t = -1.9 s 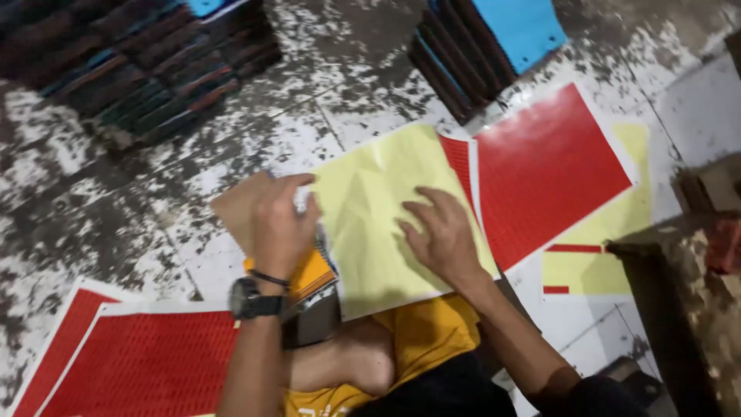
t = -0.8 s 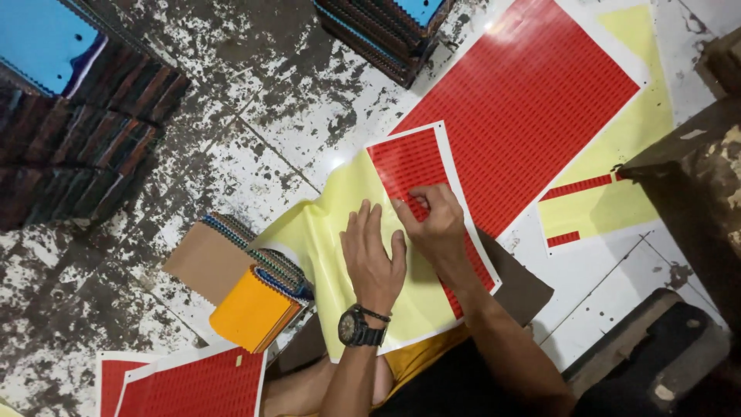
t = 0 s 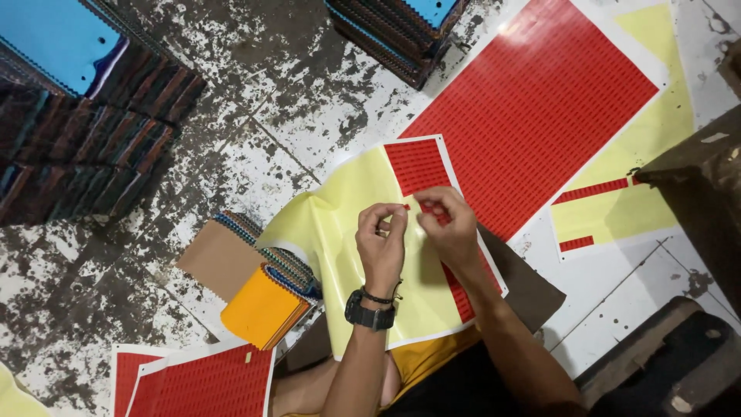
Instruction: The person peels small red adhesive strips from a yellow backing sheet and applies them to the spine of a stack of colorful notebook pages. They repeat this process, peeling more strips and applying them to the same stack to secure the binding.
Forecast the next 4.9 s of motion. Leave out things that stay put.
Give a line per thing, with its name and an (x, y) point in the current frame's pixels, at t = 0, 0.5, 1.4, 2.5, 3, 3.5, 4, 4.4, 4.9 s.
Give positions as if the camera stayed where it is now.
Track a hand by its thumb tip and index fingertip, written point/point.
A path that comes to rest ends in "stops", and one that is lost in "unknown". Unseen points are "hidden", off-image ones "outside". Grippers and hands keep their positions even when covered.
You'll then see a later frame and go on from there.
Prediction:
small red sticker: (406, 207) (396, 207) (395, 207) hidden hidden (365, 184) (360, 183) (356, 182) (350, 181)
small red sticker: hidden hidden hidden hidden hidden (386, 199) (379, 183) (367, 187) (357, 187)
left hand: (403, 211)/(401, 207) (401, 213)/(393, 209) (401, 211)/(390, 208) (405, 213)/(376, 184) (403, 215)/(376, 184) (391, 207)/(363, 187) (398, 219)/(364, 179) (389, 212)/(353, 184) (356, 207)/(351, 183)
right hand: (415, 214)/(415, 197) (405, 197)/(414, 189) (402, 197)/(417, 188) (403, 195)/(410, 185) (420, 187)/(421, 188) (407, 188)/(413, 185) (397, 202)/(398, 200) (404, 189)/(418, 178) (402, 198)/(405, 200)

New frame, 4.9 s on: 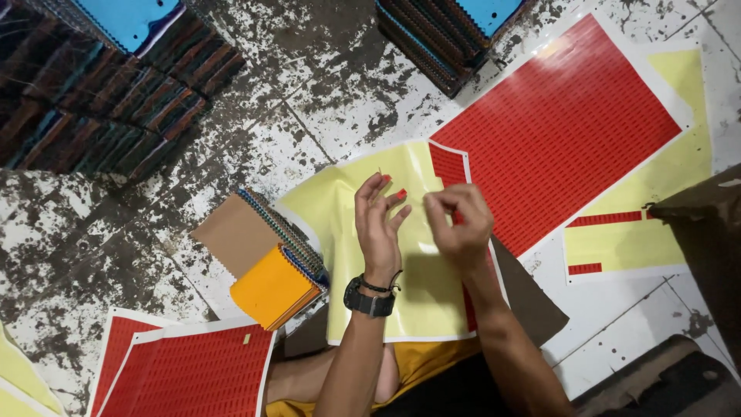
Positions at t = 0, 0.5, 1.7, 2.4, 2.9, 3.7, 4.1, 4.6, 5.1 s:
small red sticker: (380, 171) (364, 173) hidden hidden (220, 284) (209, 232) (203, 234) (201, 234) hidden
small red sticker: (386, 178) (367, 179) hidden (326, 184) hidden hidden hidden hidden hidden
small red sticker: (401, 193) (387, 193) hidden (339, 193) hidden hidden hidden hidden hidden
small red sticker: hidden (398, 214) hidden (350, 209) hidden hidden hidden hidden hidden
small red sticker: hidden hidden hidden (338, 268) (223, 361) hidden hidden hidden hidden
left hand: (383, 197)/(379, 175) (376, 206)/(364, 177) (416, 226)/(381, 179) (308, 211)/(319, 193) (173, 300)/(219, 281) (189, 271)/(194, 256) (197, 264)/(198, 250) (194, 264)/(195, 251) (183, 269)/(161, 244)
right hand: (428, 196)/(431, 197) (443, 188)/(454, 175) (442, 174)/(443, 175) (368, 252)/(366, 242) (234, 279)/(227, 277) (216, 232)/(216, 231) (218, 230)/(217, 230) (221, 226)/(214, 220) (220, 254)/(217, 253)

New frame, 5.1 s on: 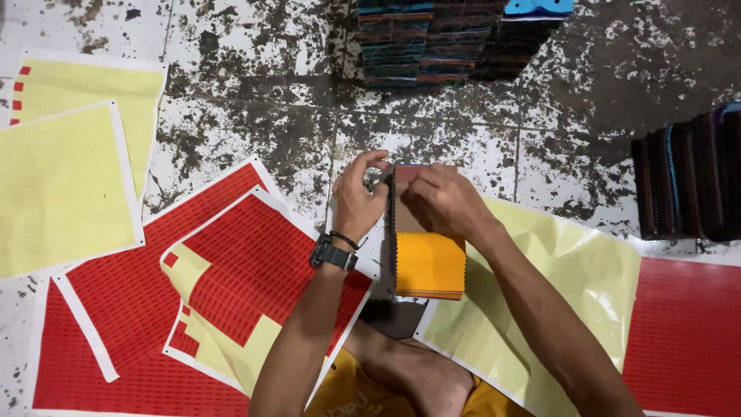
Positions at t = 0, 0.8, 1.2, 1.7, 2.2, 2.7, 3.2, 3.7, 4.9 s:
left hand: (376, 186)/(386, 154) (372, 186)/(385, 167) (379, 184)/(394, 179) (384, 183)/(397, 175) (377, 190)/(394, 173) (384, 192)/(388, 148) (375, 185)/(386, 162) (377, 187)/(390, 179) (379, 177)/(387, 144)
right hand: (410, 199)/(411, 197) (413, 178)/(409, 177) (410, 179)/(409, 177) (414, 173)/(412, 160) (409, 179)/(414, 179) (411, 186)/(408, 183) (413, 180)/(412, 178) (412, 180)/(413, 180) (415, 196)/(412, 187)

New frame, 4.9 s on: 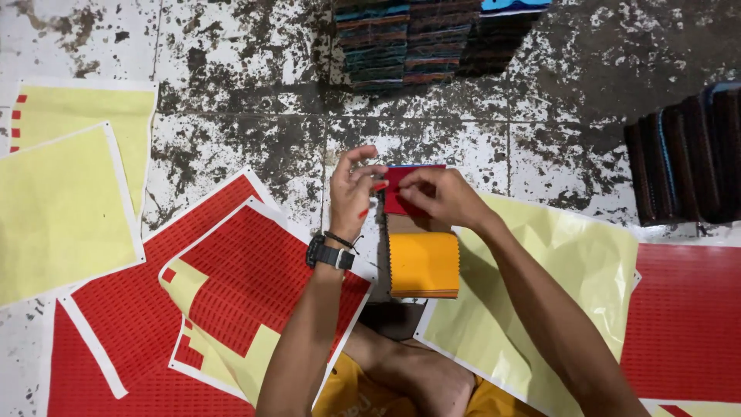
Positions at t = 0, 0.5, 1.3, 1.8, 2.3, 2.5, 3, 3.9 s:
small red sticker: (380, 185) (392, 184) (393, 181) (393, 178) stops
left hand: (369, 180)/(374, 147) (383, 181)/(399, 157) (384, 185)/(396, 152) (394, 194)/(414, 156) (369, 189)/(382, 164) (376, 191)/(390, 177) stops
right hand: (405, 197)/(402, 188) (401, 191)/(401, 186) (403, 185)/(398, 179) (408, 189)/(407, 189) (404, 186)/(403, 184) (405, 190)/(405, 189) (403, 186)/(405, 182) (407, 182)/(408, 168)

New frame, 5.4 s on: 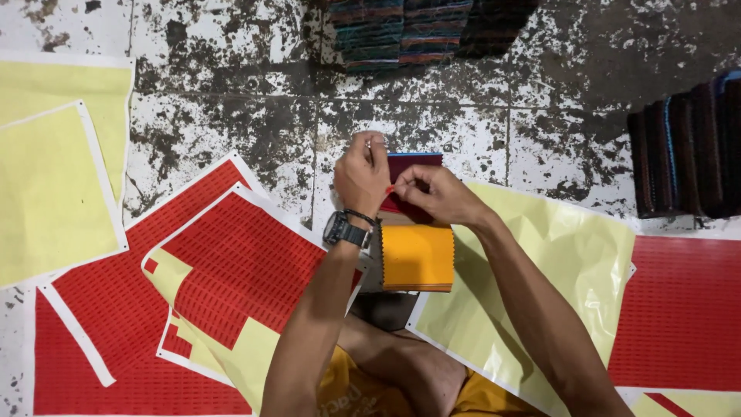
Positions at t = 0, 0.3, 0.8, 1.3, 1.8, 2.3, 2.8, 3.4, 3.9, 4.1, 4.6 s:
colorful fabric swatch book: (416, 222) (413, 222) (415, 222) (416, 220) (416, 221) (415, 222) (415, 222) (411, 222) (415, 220) (412, 218) (388, 216)
small red sticker: (390, 190) (387, 163) (388, 163) (389, 163) hidden hidden hidden hidden hidden hidden hidden
left hand: (376, 140)/(380, 141) (359, 159)/(366, 155) (372, 175)/(386, 166) (366, 174)/(380, 154) (383, 169)/(388, 165) (376, 166)/(385, 166) (377, 162)/(383, 174) (386, 183)/(390, 172) (387, 183)/(392, 169) (389, 184)/(394, 169) (608, 300)/(635, 297)
right hand: (399, 193)/(395, 192) (400, 169)/(397, 169) (398, 168)/(396, 168) (407, 162)/(407, 159) (406, 174)/(403, 160) (405, 176)/(403, 171) (407, 186)/(401, 168) (413, 245)/(409, 241) (422, 288)/(409, 270) (418, 295)/(408, 274) (588, 314)/(606, 301)

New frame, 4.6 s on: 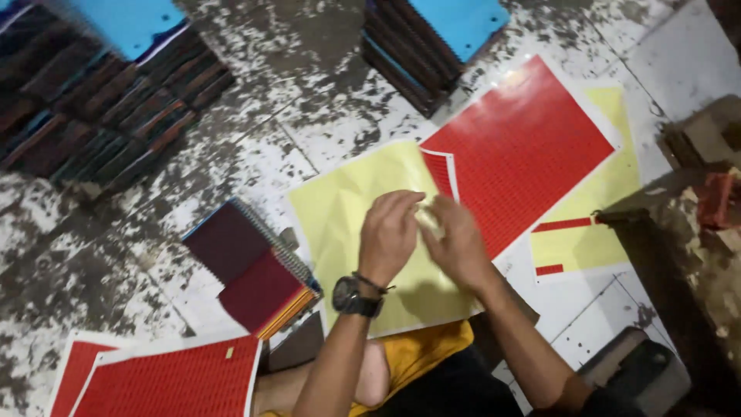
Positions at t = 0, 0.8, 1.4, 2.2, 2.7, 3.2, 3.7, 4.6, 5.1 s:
yellow backing sheet with red stickers: (380, 237) (387, 254) (385, 254) (390, 254) (387, 255) (389, 255) (390, 254) stops
small red sticker: hidden hidden (416, 184) (402, 170) (394, 161) (386, 165) (397, 141) (385, 145) (393, 138)
small red sticker: hidden hidden hidden hidden (417, 182) (401, 179) (410, 152) (396, 166) (412, 160)
left hand: (410, 210)/(424, 195) (414, 210)/(406, 190) (416, 191)/(408, 178) (407, 193)/(400, 171) (413, 187)/(391, 163) (408, 192)/(383, 167) (419, 178)/(391, 142) (416, 187)/(389, 146) (431, 179)/(391, 140)
right hand: (421, 226)/(426, 207) (411, 184)/(426, 179) (416, 192)/(420, 183) (423, 179)/(428, 175) (430, 178)/(435, 167) (421, 176)/(432, 169) (436, 190)/(428, 170) (420, 171)/(426, 166) (432, 176)/(426, 176)

